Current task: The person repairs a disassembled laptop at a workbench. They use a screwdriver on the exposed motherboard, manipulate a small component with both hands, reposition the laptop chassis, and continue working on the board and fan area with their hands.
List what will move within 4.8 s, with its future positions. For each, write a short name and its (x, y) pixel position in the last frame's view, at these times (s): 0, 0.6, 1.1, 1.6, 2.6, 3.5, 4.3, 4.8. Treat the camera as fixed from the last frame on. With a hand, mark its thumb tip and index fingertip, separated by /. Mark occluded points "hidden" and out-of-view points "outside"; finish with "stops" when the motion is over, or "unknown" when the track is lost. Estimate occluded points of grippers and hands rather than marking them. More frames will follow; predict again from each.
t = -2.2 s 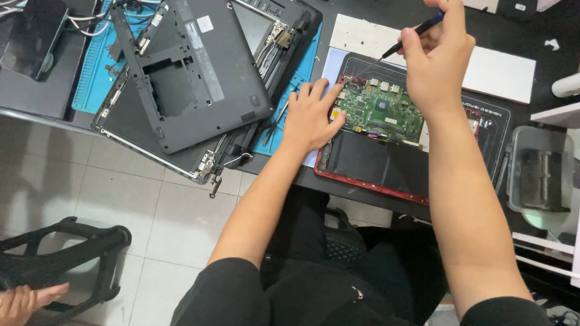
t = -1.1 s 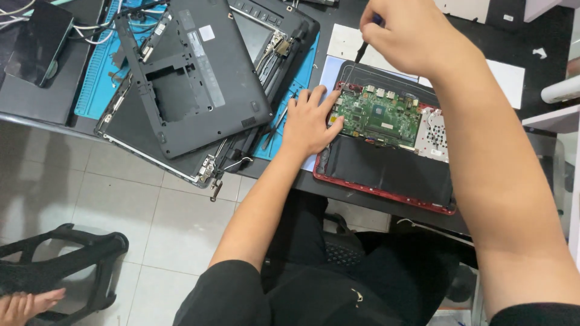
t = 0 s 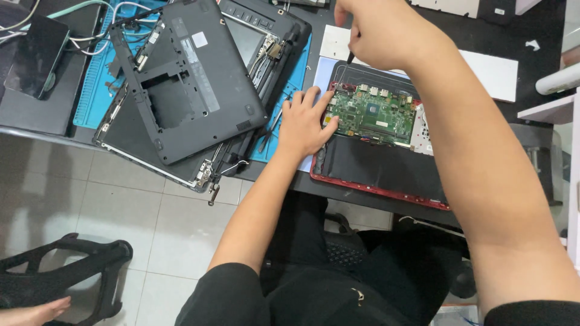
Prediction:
long screwdriver with black and blue handle: (350, 59) hidden hidden (429, 109) (461, 192) stops
left hand: (336, 120)/(331, 92) (335, 121)/(330, 93) (336, 120)/(330, 91) (334, 119)/(325, 96) (331, 120)/(329, 94) (283, 175)/(281, 164) (272, 146)/(268, 150) (271, 142)/(267, 147)
right hand: (356, 40)/(344, 23) (351, 49)/(334, 31) (349, 42)/(347, 28) (452, 116)/(469, 97) (476, 207)/(484, 209) stops

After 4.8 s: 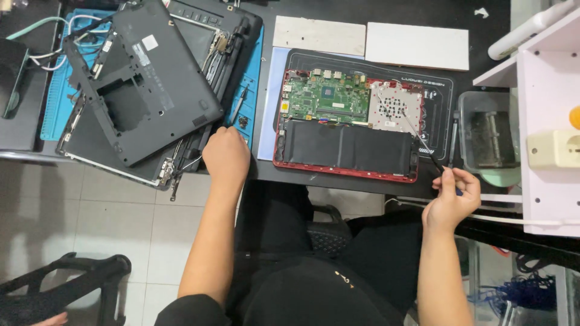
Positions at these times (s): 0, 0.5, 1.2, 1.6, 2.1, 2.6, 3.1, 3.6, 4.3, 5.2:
long screwdriver with black and blue handle: (432, 158) (432, 157) (434, 158) (432, 155) (435, 158) (455, 157) (380, 172) (372, 185) (333, 158) (342, 166)
small magnet covered with screws: (243, 120) (243, 120) (243, 120) (243, 120) (244, 121) (246, 122) (248, 123) (261, 122) (291, 146) (295, 147)
left hand: (239, 135)/(236, 140) (238, 134)/(233, 137) (238, 129)/(237, 128) (243, 125)/(237, 121) (247, 125)/(242, 120) (247, 128)/(240, 118) (251, 126)/(243, 114) (257, 130)/(256, 116) (283, 152)/(290, 134) (281, 149)/(294, 134)
right hand: (447, 170)/(455, 171) (448, 169)/(455, 170) (449, 171)/(456, 172) (448, 168)/(456, 169) (450, 170)/(457, 171) (465, 180)/(469, 169) (380, 204)/(370, 180) (336, 197)/(330, 197) (296, 154)/(296, 145) (303, 154)/(307, 145)

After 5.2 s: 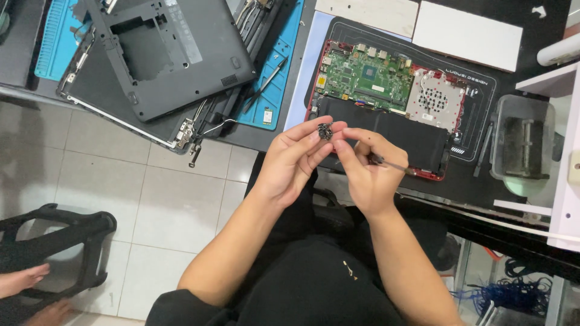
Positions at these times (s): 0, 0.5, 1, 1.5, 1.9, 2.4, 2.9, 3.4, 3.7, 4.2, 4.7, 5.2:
long screwdriver with black and blue handle: (381, 161) (374, 165) (371, 162) (360, 157) (356, 156) (363, 156) (345, 153) (354, 153) (364, 151) (350, 153) (360, 160) (379, 164)
small magnet covered with screws: (325, 132) (326, 135) (322, 133) (328, 136) (331, 138) (333, 136) (333, 138) (335, 139) stops
left hand: (316, 132)/(330, 118) (320, 139)/(332, 122) (315, 135)/(324, 122) (326, 143)/(328, 126) (328, 146)/(330, 129) (330, 144)/(332, 127) (332, 147)/(332, 129) (333, 147)/(336, 132) (332, 145)/(334, 129) (334, 148)/(337, 132) (333, 146)/(339, 133) (330, 144)/(340, 130)
right hand: (339, 142)/(346, 133) (340, 142)/(345, 135) (337, 143)/(341, 137) (335, 141)/(340, 136) (338, 141)/(343, 137) (345, 141)/(348, 138) (339, 147)/(344, 141) (340, 145)/(346, 146) (344, 141)/(348, 143) (343, 144)/(346, 142) (346, 141)/(350, 145) (354, 145)/(354, 145)

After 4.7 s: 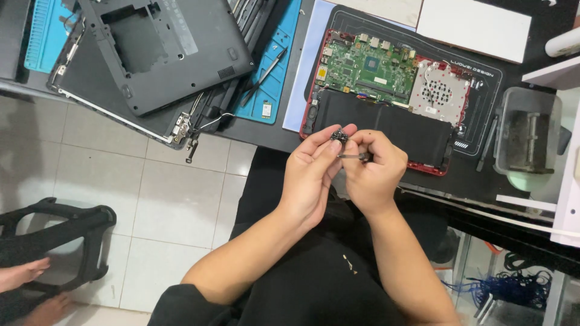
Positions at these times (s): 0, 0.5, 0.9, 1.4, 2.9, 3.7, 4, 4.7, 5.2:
long screwdriver with black and blue handle: (362, 157) (381, 160) (387, 164) (391, 165) (396, 167) (405, 171) (404, 167) (365, 170) (392, 162)
small magnet covered with screws: (340, 137) (337, 137) (336, 137) (340, 142) (347, 144) (352, 148) stops
left hand: (334, 143)/(340, 129) (331, 140)/(341, 126) (332, 143)/(343, 125) (338, 148)/(344, 128) (342, 154)/(348, 135) (347, 161)/(351, 141) (349, 162)/(352, 144) (348, 161)/(349, 145) (347, 159)/(354, 144)
right hand: (347, 137)/(352, 141) (356, 140)/(355, 140) (354, 146)/(357, 142) (350, 151)/(355, 136) (357, 151)/(360, 145) (365, 153)/(367, 149) stops

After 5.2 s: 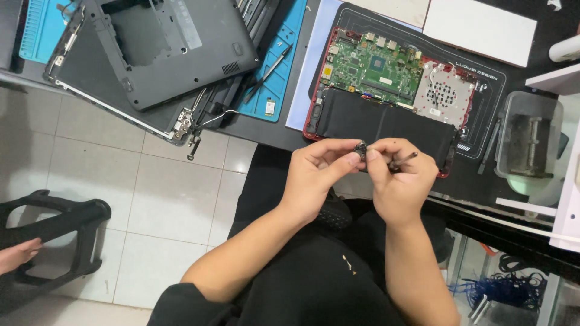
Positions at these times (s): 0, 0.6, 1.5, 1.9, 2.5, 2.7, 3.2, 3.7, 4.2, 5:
long screwdriver with black and blue handle: (399, 163) (394, 174) (398, 170) (447, 158) (440, 192) (438, 189) (436, 194) (432, 191) (416, 187) (383, 192)
small magnet covered with screws: (362, 149) (362, 150) (366, 153) (360, 150) hidden hidden hidden (275, 68) stops
left hand: (353, 159)/(360, 144) (354, 160)/(360, 143) (358, 162)/(365, 147) (352, 158)/(358, 144) (268, 95)/(264, 84) (270, 93)/(266, 81) (273, 79)/(271, 62) (383, 198)/(402, 180) (382, 203)/(395, 196) (345, 148)/(352, 142)
right hand: (371, 149)/(369, 150) (372, 149)/(373, 146) (374, 152)/(377, 155) (394, 156)/(395, 157) (403, 191)/(403, 193) (401, 188)/(399, 192) (398, 193)/(398, 195) (395, 195)/(392, 193) (387, 196)/(384, 197) (390, 206)/(389, 196)

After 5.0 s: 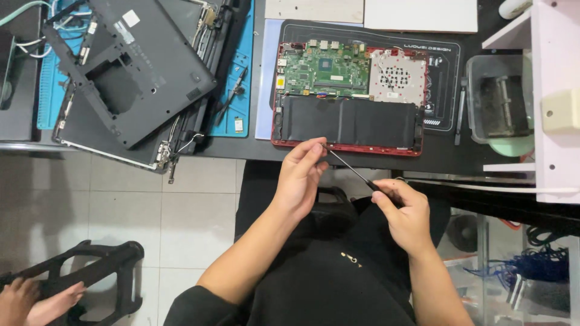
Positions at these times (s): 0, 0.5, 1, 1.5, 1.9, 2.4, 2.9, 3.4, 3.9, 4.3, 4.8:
long screwdriver with black and blue handle: (367, 182) (368, 183) (366, 190) (365, 183) (370, 177) (453, 127) (477, 30) (464, 27) (439, 102) (430, 139) (433, 146)
left hand: (316, 147)/(322, 141) (314, 151)/(318, 147) (316, 153)/(319, 150) (315, 150)/(318, 146) (327, 147)/(329, 144) (341, 159)/(340, 136) (339, 162)/(334, 139) (340, 161)/(336, 137) (350, 160)/(344, 135) (356, 154)/(353, 146) (353, 159)/(358, 151)
right hand: (376, 194)/(374, 185) (378, 194)/(384, 184) (379, 205)/(382, 193) (383, 200)/(394, 192) (390, 194)/(399, 188) (488, 135)/(506, 138) (509, 14)/outside (488, 8)/outside (481, 76)/(510, 58) (470, 119)/(490, 109) (475, 131)/(492, 118)

